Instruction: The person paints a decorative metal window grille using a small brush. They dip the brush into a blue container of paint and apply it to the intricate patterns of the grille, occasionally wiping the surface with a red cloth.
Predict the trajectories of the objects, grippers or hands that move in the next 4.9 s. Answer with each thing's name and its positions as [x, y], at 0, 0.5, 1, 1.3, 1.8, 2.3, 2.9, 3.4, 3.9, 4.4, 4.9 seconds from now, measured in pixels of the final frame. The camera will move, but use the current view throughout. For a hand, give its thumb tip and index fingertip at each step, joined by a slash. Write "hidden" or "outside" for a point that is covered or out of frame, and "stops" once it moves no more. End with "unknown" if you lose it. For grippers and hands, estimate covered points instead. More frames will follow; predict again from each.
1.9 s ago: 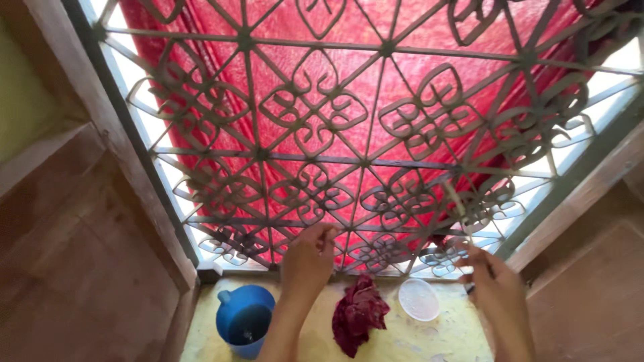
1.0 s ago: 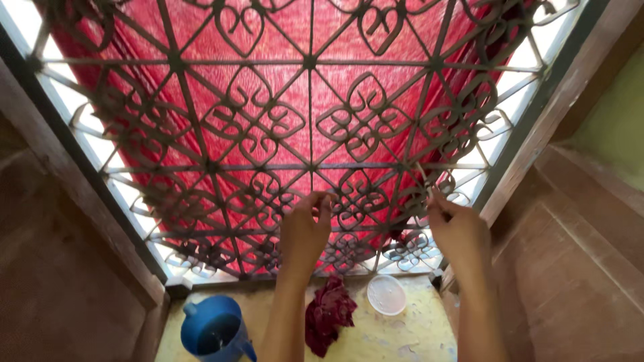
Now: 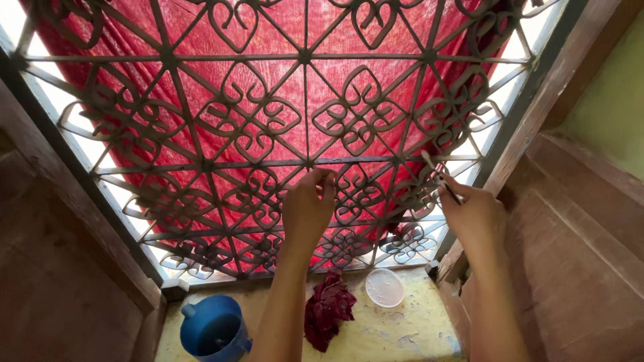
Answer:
small brush: [441, 178] [439, 174] [451, 182] [453, 180] [466, 182] [465, 183] [476, 176] [475, 172] [473, 166] [461, 176] [466, 167]
left hand: [332, 175]/[335, 176] [335, 175]/[338, 174] [336, 174]/[337, 173] [331, 164]/[334, 163] [344, 156]/[347, 157] [356, 168]/[362, 164] [355, 168]/[357, 162] [356, 164]/[360, 160] [360, 153]/[364, 151] [364, 151]/[369, 146] [367, 153]/[371, 148]
right hand: [437, 188]/[445, 176] [441, 186]/[447, 174] [451, 193]/[456, 178] [454, 192]/[459, 180] [467, 193]/[474, 178] [466, 192]/[471, 189] [476, 188]/[479, 185] [478, 183]/[484, 178] [474, 177]/[483, 173] [459, 182]/[467, 174] [464, 180]/[471, 170]

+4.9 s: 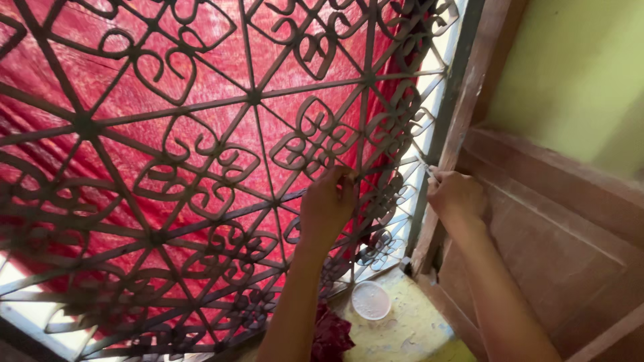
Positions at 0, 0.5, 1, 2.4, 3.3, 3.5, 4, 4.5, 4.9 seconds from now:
small brush: [428, 169] [432, 171] [424, 173] [441, 184] [429, 177] [424, 195] [434, 187] [428, 187] [417, 191]
left hand: [348, 180]/[349, 175] [339, 187]/[343, 183] [323, 199]/[323, 191] [333, 205]/[336, 203] [339, 201]/[333, 192] [342, 198]/[334, 191] [344, 205]/[343, 199] [345, 205]/[340, 197] [343, 206]/[329, 197]
right hand: [430, 180]/[432, 171] [434, 183]/[439, 176] [426, 180]/[429, 172] [438, 191]/[442, 182] [429, 184]/[429, 178] [429, 201]/[430, 194] [438, 192]/[437, 188] [433, 195]/[433, 193] [421, 198]/[416, 196]

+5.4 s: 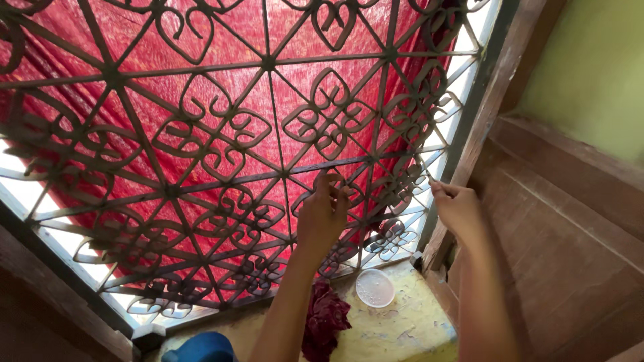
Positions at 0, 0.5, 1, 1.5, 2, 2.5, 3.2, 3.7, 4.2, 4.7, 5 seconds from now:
small brush: [431, 178] [427, 179] [428, 175] [429, 179] [429, 183] [422, 173] [426, 169] [448, 177] [427, 185] [424, 173] [422, 185]
left hand: [349, 190]/[339, 179] [352, 196]/[344, 187] [338, 192]/[332, 186] [335, 187]/[328, 182] [330, 186]/[325, 183] [323, 190]/[320, 189] [313, 190]/[312, 189] [317, 196]/[317, 196] [352, 177]/[351, 175] [336, 172]/[337, 169] [338, 181]/[336, 180]
right hand: [435, 184]/[436, 183] [432, 183]/[436, 195] [431, 183]/[436, 178] [432, 182]/[434, 179] [433, 193]/[439, 187] [426, 183]/[429, 174] [431, 175]/[432, 164] [459, 188]/[458, 182] [434, 192]/[416, 189] [431, 187]/[430, 172] [431, 188]/[430, 179]

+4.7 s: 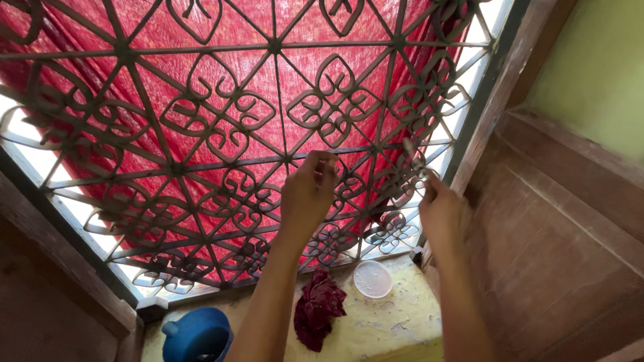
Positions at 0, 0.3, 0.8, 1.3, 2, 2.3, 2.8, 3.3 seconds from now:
small brush: [423, 170] [420, 182] [422, 170] [414, 189] [404, 182] [405, 184] [393, 189] [391, 184]
left hand: [332, 162]/[333, 160] [334, 171]/[332, 170] [334, 176]/[334, 175] [332, 180]/[333, 175] [322, 188]/[322, 187] [326, 187]/[328, 187] [331, 195]/[331, 193] [325, 196]/[325, 196]
right hand: [428, 185]/[429, 170] [428, 186]/[428, 177] [426, 183]/[425, 177] [426, 205]/[422, 190] [407, 206]/[410, 183] [410, 197]/[408, 181] [395, 202]/[398, 188] [391, 194]/[394, 179]

